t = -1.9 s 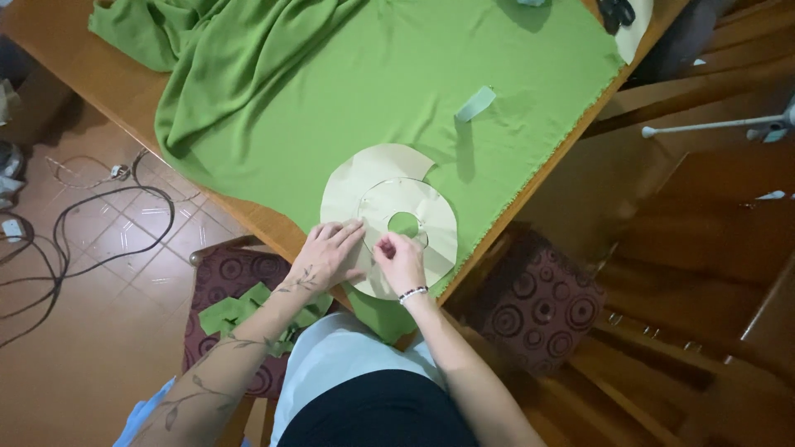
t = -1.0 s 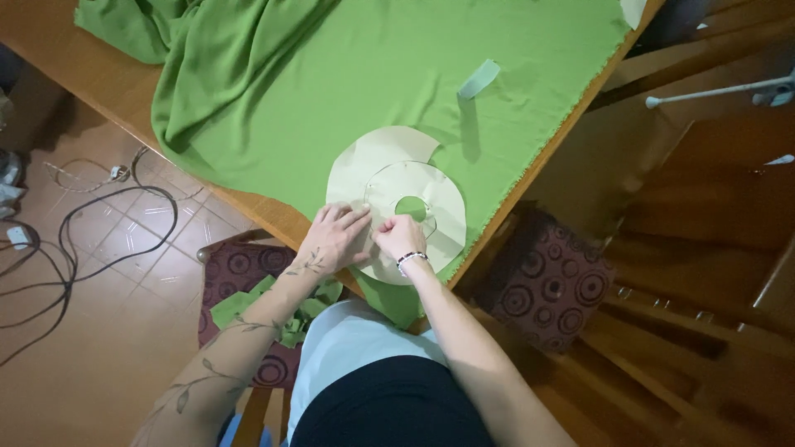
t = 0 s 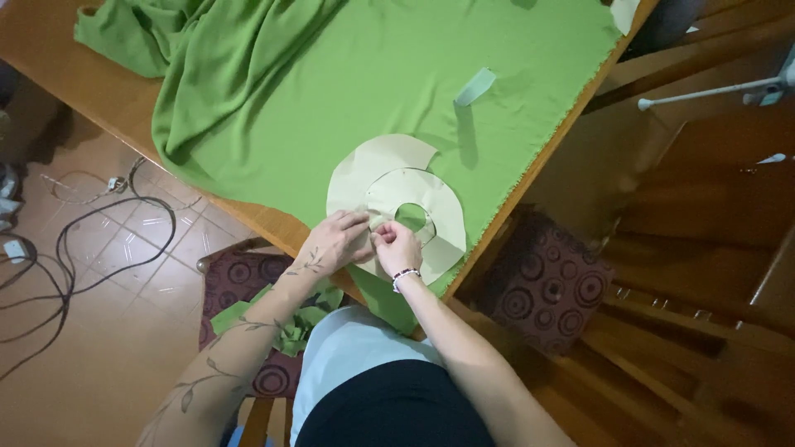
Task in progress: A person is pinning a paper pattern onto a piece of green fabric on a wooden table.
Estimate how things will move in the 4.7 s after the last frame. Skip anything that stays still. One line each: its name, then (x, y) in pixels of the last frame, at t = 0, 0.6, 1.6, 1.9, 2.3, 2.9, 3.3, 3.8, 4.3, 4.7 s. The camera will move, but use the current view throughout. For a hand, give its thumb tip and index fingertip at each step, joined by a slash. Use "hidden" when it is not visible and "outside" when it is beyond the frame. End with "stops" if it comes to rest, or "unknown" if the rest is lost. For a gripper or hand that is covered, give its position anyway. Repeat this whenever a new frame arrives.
sewing pin: hidden hidden hidden hidden (487, 75) (488, 68) (504, 96) (448, 192) stops
left hand: (369, 250)/(370, 226) (367, 244)/(368, 224) (431, 204)/(412, 181) (434, 203)/(412, 181) (467, 215)/(448, 205) (487, 215)/(467, 213) (497, 211)/(475, 208) stops
right hand: (370, 236)/(373, 235) (404, 250)/(411, 244) (435, 230)/(425, 198) (490, 133)/(491, 124) (494, 75)/(493, 56) (498, 71)/(490, 64) (512, 100)/(509, 100) (448, 186)/(448, 190) (455, 187)/(451, 188) (456, 190)/(453, 190)

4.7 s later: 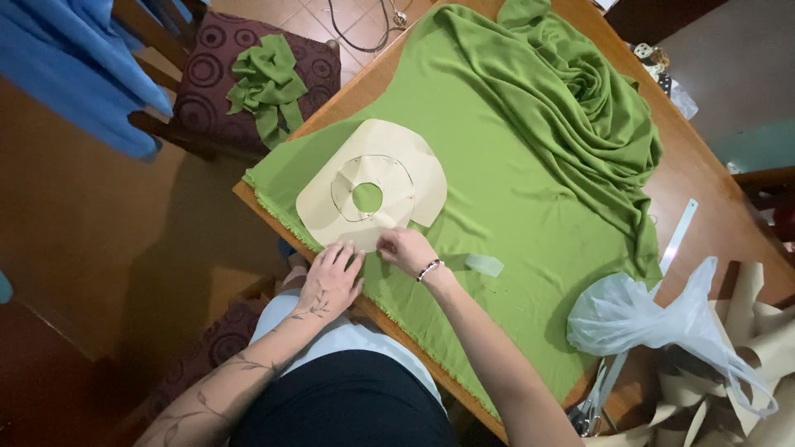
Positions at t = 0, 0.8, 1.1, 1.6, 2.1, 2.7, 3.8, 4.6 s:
sewing pin: hidden hidden hidden hidden (490, 285) (494, 292) (341, 255) (332, 252)
left hand: (361, 279)/(363, 253) (360, 282)/(360, 255) (355, 281)/(361, 255) (355, 279)/(364, 255) (357, 278)/(366, 255) (352, 278)/(360, 254) (320, 271)/(328, 254) (316, 268)/(325, 256)
right hand: (381, 252)/(381, 248) (368, 252)/(371, 248) (384, 257)/(390, 248) (488, 294)/(498, 292) (488, 294)/(494, 293) (492, 299)/(494, 294) (346, 260)/(348, 258) (337, 255)/(344, 249)

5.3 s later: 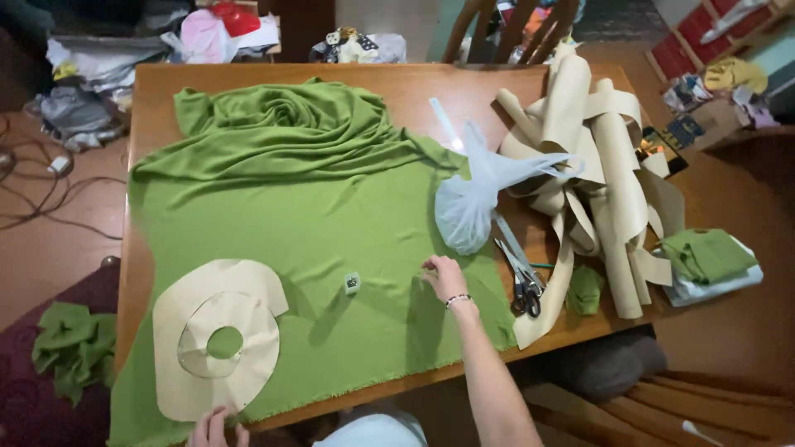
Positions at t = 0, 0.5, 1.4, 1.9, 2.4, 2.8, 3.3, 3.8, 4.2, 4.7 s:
sewing pin: (421, 274) (424, 275) (208, 415) (212, 412) (208, 411) (202, 413) (195, 415) hidden hidden hidden
left hand: (238, 427)/(234, 415) (229, 420)/(221, 405) (177, 438)/(192, 420) (171, 431)/(186, 415) (170, 428)/(183, 414) (169, 433)/(182, 416) (168, 438)/(181, 421) (166, 431)/(176, 418) (208, 413)/(219, 397) (210, 407)/(216, 388)
right hand: (423, 275)/(424, 268) (424, 277)/(425, 276) (216, 421)/(215, 417) (218, 417)/(220, 414) (215, 417)/(215, 415) (206, 416)/(205, 415) (198, 415)/(214, 402) (330, 338)/(333, 336) (386, 268)/(398, 265) (392, 268)/(396, 264)

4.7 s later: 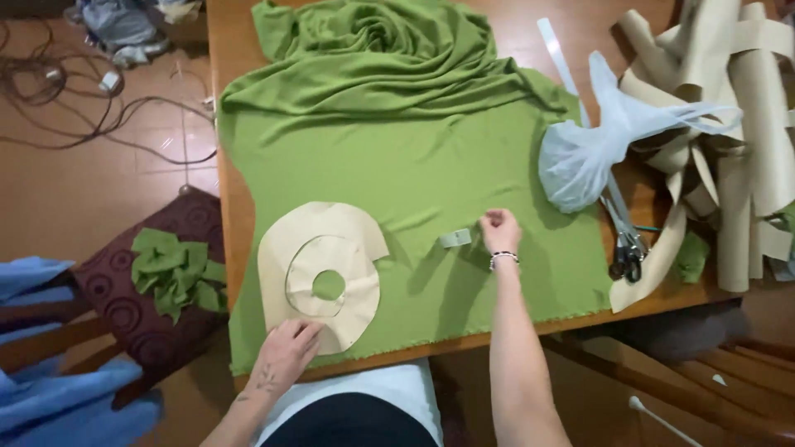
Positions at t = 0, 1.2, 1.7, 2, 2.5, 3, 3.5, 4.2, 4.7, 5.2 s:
small translucent plastic pin box: (456, 238) (456, 238) (456, 238) (456, 238) (456, 238) (456, 238) (458, 250) (448, 262) (441, 248) (436, 247)
sewing pin: (483, 217) (328, 321) (326, 317) (325, 316) (321, 322) hidden hidden hidden hidden hidden
left hand: (318, 344)/(322, 327) (316, 368)/(316, 345) (311, 357)/(308, 332) (306, 354)/(304, 330) (306, 356)/(307, 333) (338, 340)/(341, 321) (453, 263)/(455, 242) (441, 275)/(446, 254) (448, 257)/(445, 237) (430, 304)/(427, 282)
right hand: (483, 218)/(486, 214) (333, 328)/(332, 323) (331, 326)/(331, 322) (329, 322)/(327, 319) (318, 325)/(332, 314) (430, 263)/(448, 255) (464, 254)/(463, 237) (458, 255)/(457, 248) (471, 242)/(474, 234) (464, 259)/(463, 257)

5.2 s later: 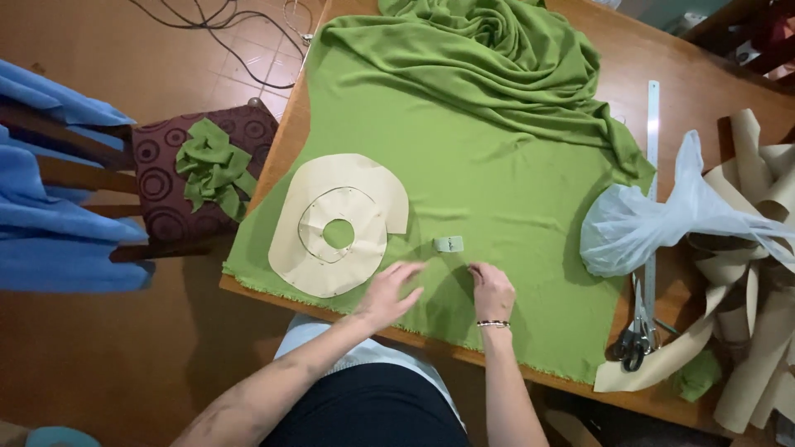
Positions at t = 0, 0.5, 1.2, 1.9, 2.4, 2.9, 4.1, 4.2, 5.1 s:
sewing pin: hidden (476, 265) (403, 272) (291, 235) (289, 231) (294, 227) hidden hidden hidden
sewing pin: hidden hidden hidden hidden hidden hidden (478, 271) (477, 272) (417, 280)
left hand: (420, 290)/(427, 269) (317, 299)/(325, 292) (269, 252)/(279, 243) (261, 256)/(284, 229) (266, 247)/(283, 219) (263, 228)/(282, 218) (283, 232)/(299, 221) (283, 238)/(302, 227) (241, 247)/(259, 236)
right hand: (469, 269)/(470, 268) (479, 270)/(478, 264) (401, 276)/(405, 273) (293, 238)/(295, 238) (289, 236)/(291, 235) (295, 231)/(296, 233) (474, 279)/(478, 275) (476, 282)/(478, 275) (412, 278)/(420, 275)

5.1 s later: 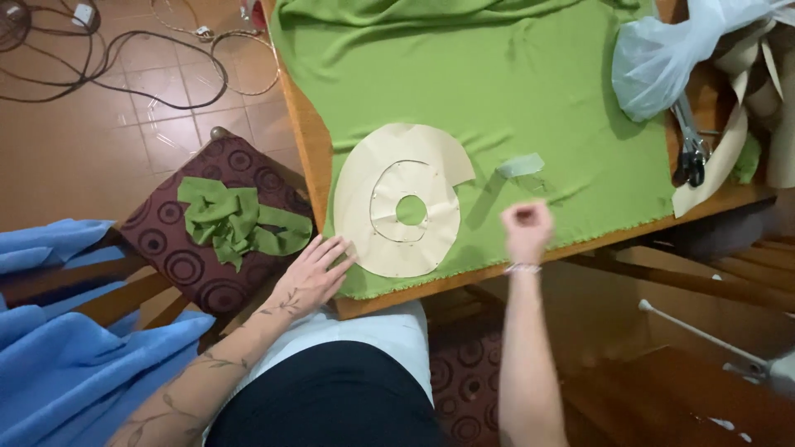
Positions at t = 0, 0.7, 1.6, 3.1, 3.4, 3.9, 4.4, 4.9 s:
sewing pin: (512, 214) (362, 266) (358, 262) hidden hidden hidden hidden hidden
sewing pin: hidden hidden hidden (550, 190) (496, 217) (344, 240) stops
left hand: (348, 276)/(357, 257) (341, 277)/(350, 256) (337, 277)/(349, 257) (348, 241)/(351, 223) (340, 236)/(344, 221) (331, 241)/(339, 228) (333, 238)/(341, 218) (332, 243)/(340, 220)
right hand: (504, 214)/(513, 208) (360, 269)/(362, 268) (360, 266)/(360, 265) (547, 197)/(552, 190) (491, 220)/(496, 216) (344, 243)/(348, 242) (342, 242)/(345, 242) (344, 236)/(345, 236)

